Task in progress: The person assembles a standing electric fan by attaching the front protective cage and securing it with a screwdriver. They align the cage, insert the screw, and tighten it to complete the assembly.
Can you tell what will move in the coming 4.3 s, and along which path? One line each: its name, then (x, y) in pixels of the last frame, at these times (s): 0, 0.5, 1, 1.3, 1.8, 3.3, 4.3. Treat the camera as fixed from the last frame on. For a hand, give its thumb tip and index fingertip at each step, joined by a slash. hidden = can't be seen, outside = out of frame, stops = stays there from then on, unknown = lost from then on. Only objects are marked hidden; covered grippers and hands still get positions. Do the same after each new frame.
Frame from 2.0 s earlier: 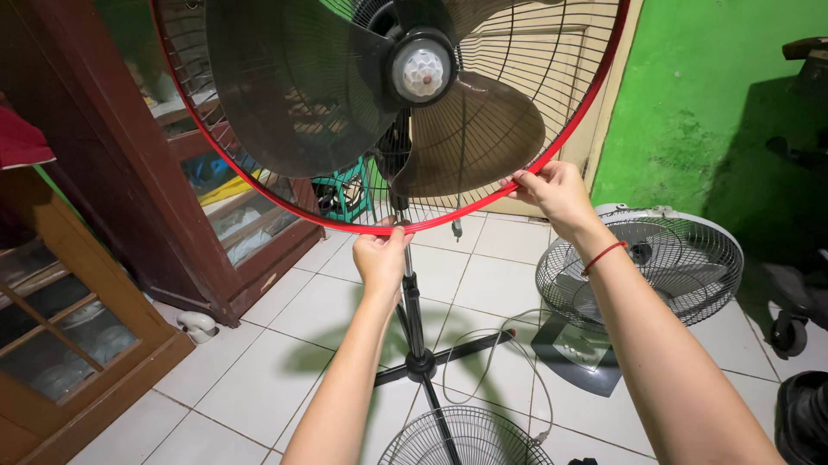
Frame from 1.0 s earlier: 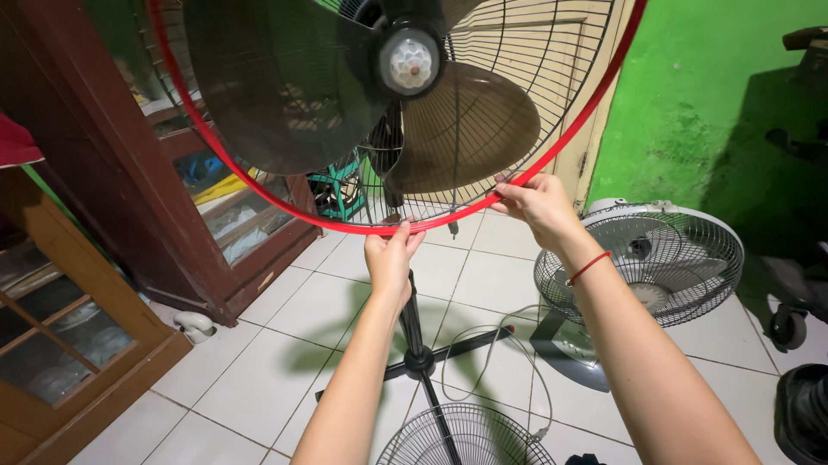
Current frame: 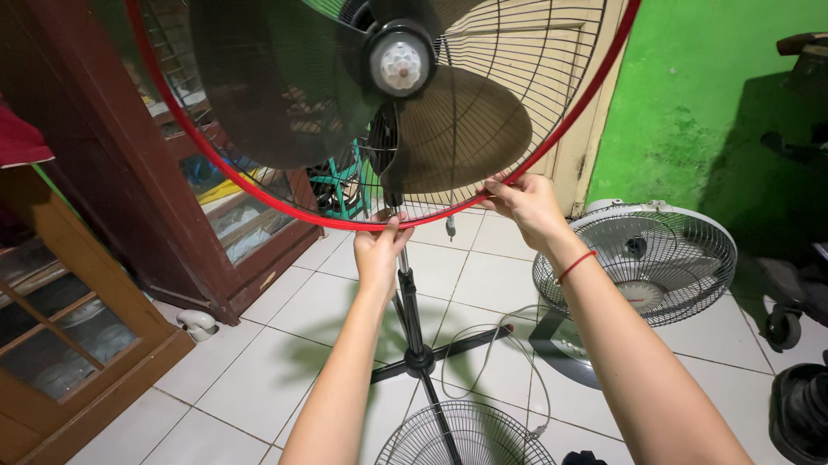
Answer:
red plastic fan guard ring: (433, 217) (426, 221) (404, 225) (400, 223) (405, 220) (394, 214) (381, 212)
left hand: (393, 218)/(395, 214) (350, 206)/(366, 218) (260, 189)/(279, 197) (261, 181)/(274, 188) (237, 153)/(199, 125) outside outside
right hand: (492, 181)/(490, 185) (493, 185)/(488, 185) (493, 185)/(486, 184) (495, 181)/(490, 182) (495, 178)/(529, 141) (495, 174)/(519, 137) (493, 170)/(515, 133)

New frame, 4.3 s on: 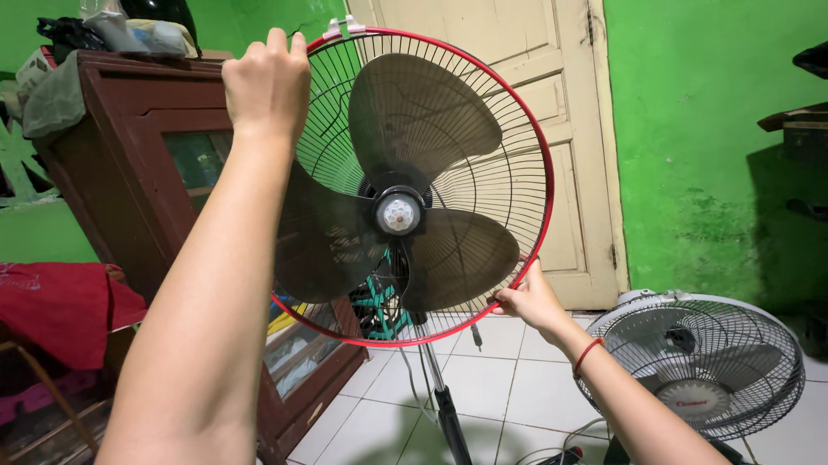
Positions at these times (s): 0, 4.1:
left hand: (286, 64)/(291, 50) (253, 244)/(227, 222)
right hand: (500, 292)/(516, 257) (538, 231)/(536, 212)

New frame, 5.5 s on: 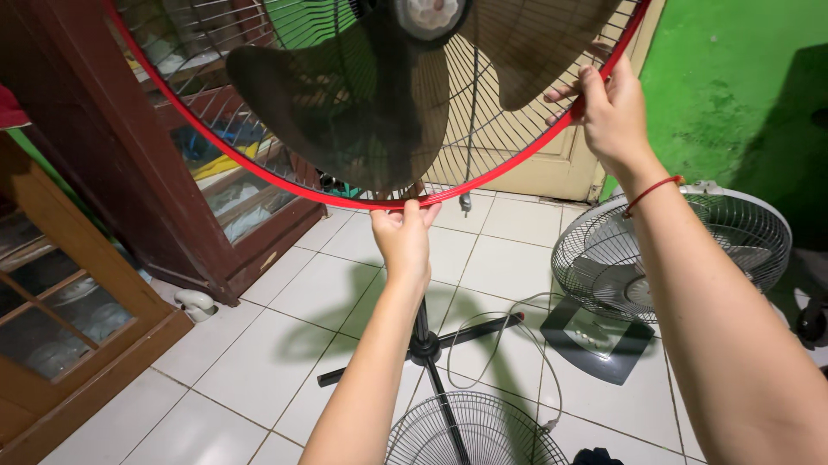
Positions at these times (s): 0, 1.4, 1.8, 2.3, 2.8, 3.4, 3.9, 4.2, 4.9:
red plastic fan guard ring: (382, 205) (445, 384) outside outside outside outside outside outside outside
small yellow-handled screwdriver: hidden outside outside hidden hidden (655, 358) (580, 382) stops
left hand: (414, 199)/(401, 191) (338, 320)/(314, 290) (352, 329)/(358, 324) (464, 318)/(456, 312) (491, 354)/(488, 327) (491, 376)/(492, 360) (498, 376)/(500, 356) (502, 379)/(503, 357) (508, 389)/(508, 369)
right hand: (588, 66)/(585, 47) (641, 264)/(649, 235) (591, 377)/(595, 357) outside outside (695, 393)/(671, 362) (624, 416)/(602, 385) (622, 411)/(599, 381) (622, 396)/(593, 374)

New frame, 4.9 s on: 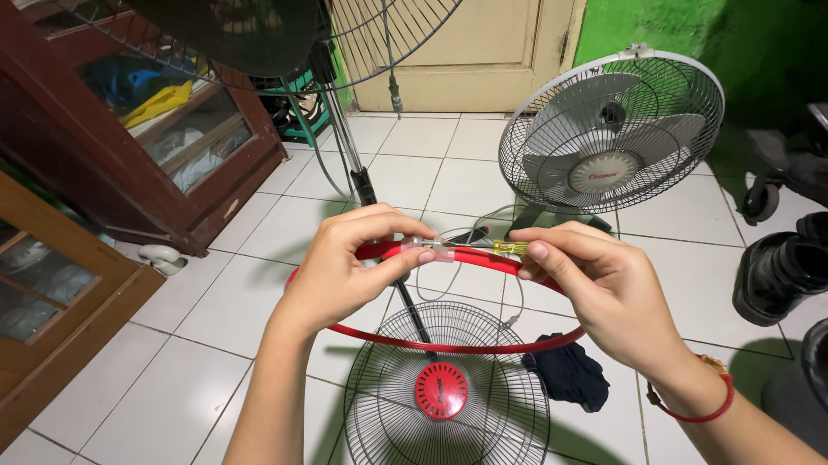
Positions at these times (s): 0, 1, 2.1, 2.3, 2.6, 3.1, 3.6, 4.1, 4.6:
red plastic fan guard ring: (437, 347) (420, 310) (415, 316) (418, 324) (412, 327) (421, 325) (424, 310) (418, 305) (431, 289)
small yellow-handled screwdriver: (505, 248) (502, 254) (507, 259) (506, 259) (508, 258) (506, 266) (506, 259) (512, 269) (507, 262)
left hand: (427, 257)/(428, 239) (427, 262)/(429, 245) (443, 273)/(436, 257) stops
right hand: (537, 251)/(514, 239) (531, 266)/(515, 246) (536, 277)/(519, 256) (529, 273)/(521, 258) (521, 268)/(513, 237) (524, 281)/(495, 243) (528, 273)/(509, 245) (529, 285)/(504, 254) (538, 278)/(516, 252)

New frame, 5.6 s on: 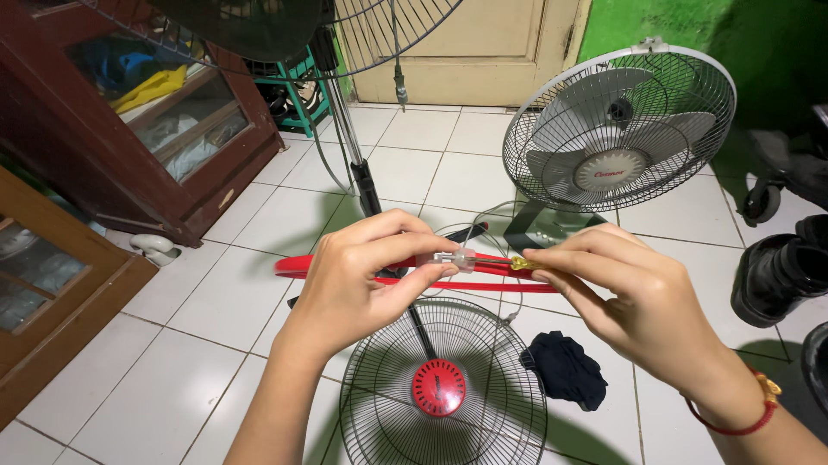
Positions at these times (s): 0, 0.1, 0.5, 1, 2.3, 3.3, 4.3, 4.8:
red plastic fan guard ring: (440, 285) (441, 289) (439, 284) (440, 288) (449, 281) (398, 284) (370, 233) (304, 111)
small yellow-handled screwdriver: (519, 264) (518, 262) (524, 258) (520, 255) (525, 259) (565, 366) hidden hidden
left hand: (444, 268)/(452, 249) (442, 268)/(448, 248) (443, 267)/(447, 247) (451, 265)/(453, 243) (450, 264)/(450, 244) (392, 194)/(372, 182) outside unknown
right hand: (544, 280)/(533, 252) (542, 278)/(533, 251) (539, 265)/(555, 262) (548, 278)/(525, 235) (547, 280)/(542, 253) (569, 350)/(565, 340) outside outside

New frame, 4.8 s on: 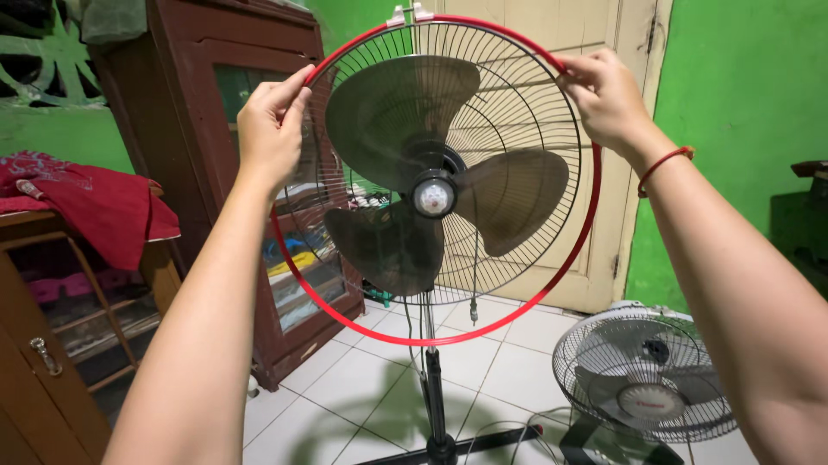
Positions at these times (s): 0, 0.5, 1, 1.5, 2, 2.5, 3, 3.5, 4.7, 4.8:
red plastic fan guard ring: (433, 342) (429, 330) (429, 314) (426, 312) (427, 316) (429, 318) (431, 315) (430, 315) (448, 316) (445, 317)
left hand: (308, 92)/(308, 68) (312, 87)/(315, 66) (318, 90)/(322, 69) (307, 154)/(295, 109) (356, 294)/(340, 285) (449, 312)/(431, 306) (455, 312)/(444, 304) (444, 308)/(442, 304) (435, 306)/(439, 307) (430, 306)/(432, 304)
right hand: (564, 80)/(554, 61) (555, 89)/(546, 68) (554, 99)/(546, 77) (573, 144)/(566, 117) (540, 253)/(542, 257) (516, 284)/(515, 286) (512, 283)/(510, 289) (510, 279)/(505, 282) (510, 285)/(508, 287) (511, 285)/(513, 280)

